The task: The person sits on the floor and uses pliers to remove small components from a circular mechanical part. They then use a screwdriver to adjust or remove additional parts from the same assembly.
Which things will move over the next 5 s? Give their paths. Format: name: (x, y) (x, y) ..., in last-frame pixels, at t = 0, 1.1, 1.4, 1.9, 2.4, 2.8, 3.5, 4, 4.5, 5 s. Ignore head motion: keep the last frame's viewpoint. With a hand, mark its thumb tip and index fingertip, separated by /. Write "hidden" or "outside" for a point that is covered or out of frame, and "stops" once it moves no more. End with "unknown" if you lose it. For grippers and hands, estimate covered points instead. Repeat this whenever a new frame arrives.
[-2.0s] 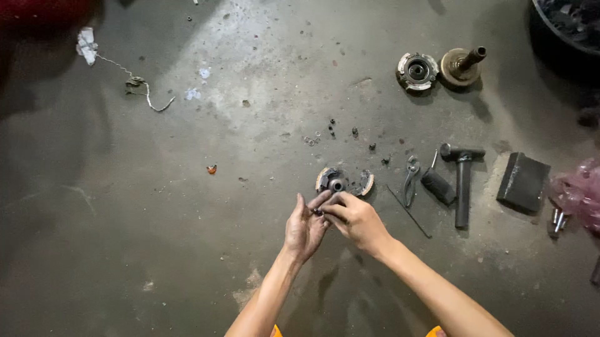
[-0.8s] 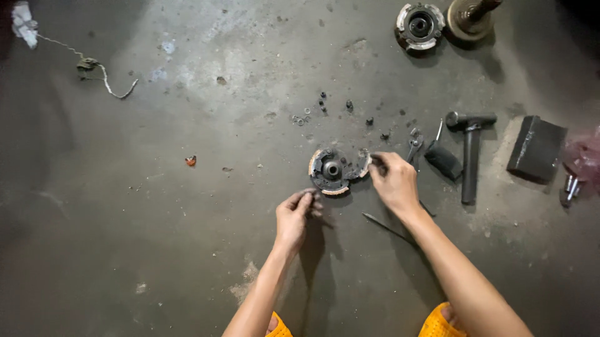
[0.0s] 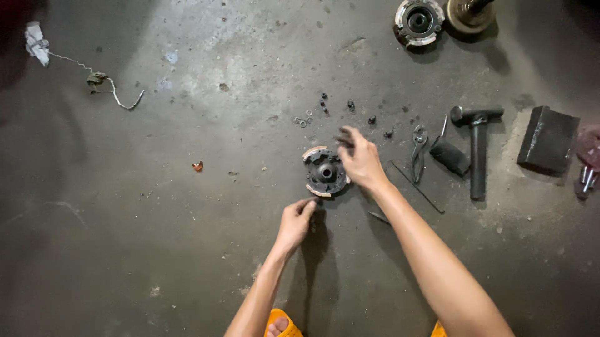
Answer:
left hand: (313, 205)/(319, 203) (308, 192)/(324, 187) (323, 195)/(310, 180) (326, 198)/(313, 163) (329, 197)/(313, 163) (324, 158)/(312, 161) (293, 184)/(312, 185) (290, 180)/(320, 179) (299, 186)/(315, 179) (317, 215)/(318, 155)
right hand: (340, 148)/(340, 130) (328, 206)/(326, 198) (355, 177)/(351, 173) (348, 174)/(348, 172) (349, 171)/(354, 166) (366, 192)/(372, 173) (339, 180)/(360, 175) (366, 175)/(376, 168) (343, 184)/(342, 180) (344, 173)/(349, 170)

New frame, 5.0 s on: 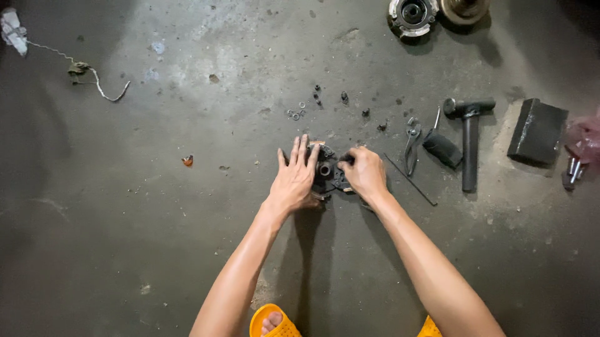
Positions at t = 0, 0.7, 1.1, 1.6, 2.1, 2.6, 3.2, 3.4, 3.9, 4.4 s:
round clutch assembly with three shoes: (325, 170) (327, 169) (327, 174) (326, 194) (313, 195) (324, 220) (309, 199) (306, 197) (312, 198) (311, 203)
left hand: (315, 207)/(316, 146) (317, 206)/(311, 150) (319, 202)/(312, 155) (326, 230)/(309, 163) (336, 232)/(304, 161) (312, 251)/(335, 203) (329, 240)/(305, 161) (324, 236)/(298, 163) (334, 244)/(299, 162) (331, 235)/(309, 172)
right hand: (342, 165)/(346, 162) (363, 165)/(365, 151) (347, 164)/(351, 163) (355, 164)/(334, 170) (327, 202)/(317, 170) (348, 183)/(329, 187) (316, 218)/(312, 164) (313, 219)/(307, 163) (327, 224)/(314, 165) (313, 223)/(309, 170)

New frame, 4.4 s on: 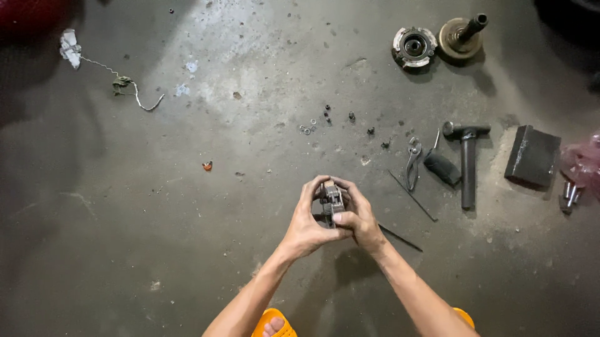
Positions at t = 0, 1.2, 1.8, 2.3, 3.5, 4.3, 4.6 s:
round clutch assembly with three shoes: (331, 204) (334, 202) (335, 195) (330, 186) (337, 180) stops
left hand: (350, 232)/(330, 178) (348, 238)/(330, 173) (345, 229)/(326, 170) (329, 213)/(336, 165) (318, 221)/(299, 191) (310, 170)/(308, 161) (312, 156)/(312, 150)
right hand: (333, 221)/(329, 178) (335, 233)/(334, 178) (336, 221)/(337, 172) (350, 192)/(361, 165) (441, 214)/(437, 199) (328, 131)/(327, 131) (329, 139)/(331, 133)

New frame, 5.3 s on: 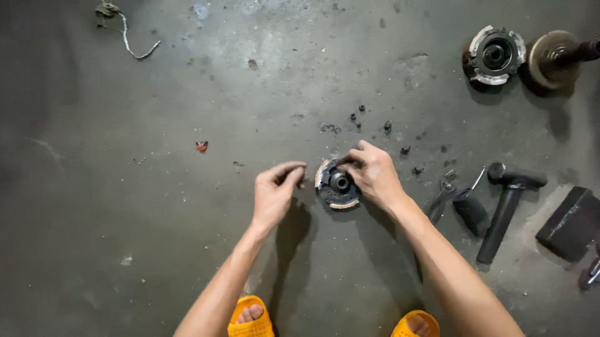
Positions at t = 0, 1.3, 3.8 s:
left hand: (301, 173)/(306, 167) (332, 202)/(321, 201) unknown
right hand: (341, 168)/(342, 165) (329, 128)/(334, 123) unknown

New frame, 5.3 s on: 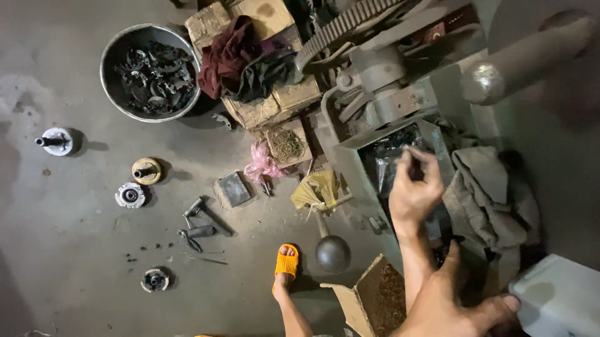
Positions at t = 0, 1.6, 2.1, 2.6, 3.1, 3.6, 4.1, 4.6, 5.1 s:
round clutch assembly with three shoes: (156, 280) (156, 280) (156, 280) (152, 269) (146, 278) (134, 285) (127, 293) stops
metal pliers: (189, 241) (189, 241) (189, 241) (189, 241) (189, 241) (189, 241) (164, 226) (163, 248) (126, 296)
left hand: (509, 303)/(455, 248) outside outside (150, 291)/(120, 281) (156, 288)/(120, 288) (142, 284)/(115, 289) (116, 271)/(113, 268) (108, 277)/(101, 275) (107, 306)/(104, 307)
right hand: (404, 157)/(409, 150) outside (187, 259)/(173, 258) (142, 278)/(142, 275) (137, 279)/(136, 278) (137, 266)/(131, 262) (151, 233)/(148, 230) (145, 260)/(148, 263) (112, 312)/(132, 309)

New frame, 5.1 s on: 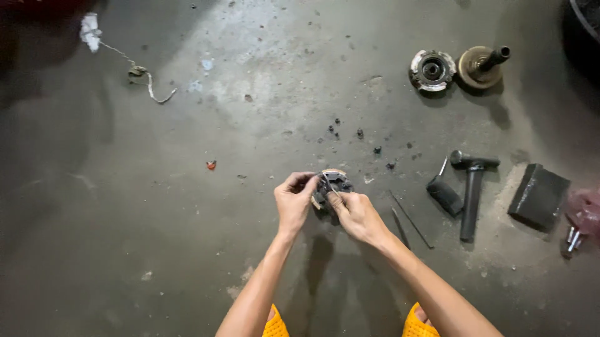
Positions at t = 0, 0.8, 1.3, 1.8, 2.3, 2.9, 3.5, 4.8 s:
metal pliers: (332, 192) (337, 198) (369, 229) (361, 234) (346, 200) (340, 191) (339, 188) (330, 182)
left hand: (318, 180)/(315, 176) (327, 188)/(325, 188) (314, 180)/(309, 185) (316, 183)/(313, 184) (323, 191)/(320, 183) (323, 191)/(321, 182) (323, 192)/(322, 183) (341, 213)/(318, 183)
right hand: (331, 195)/(338, 216) (337, 202)/(342, 221) (372, 228)/(369, 249) (360, 232)/(360, 250) (342, 191)/(346, 203) (334, 180)/(340, 192) (330, 182)/(339, 195) (330, 178)/(341, 185)

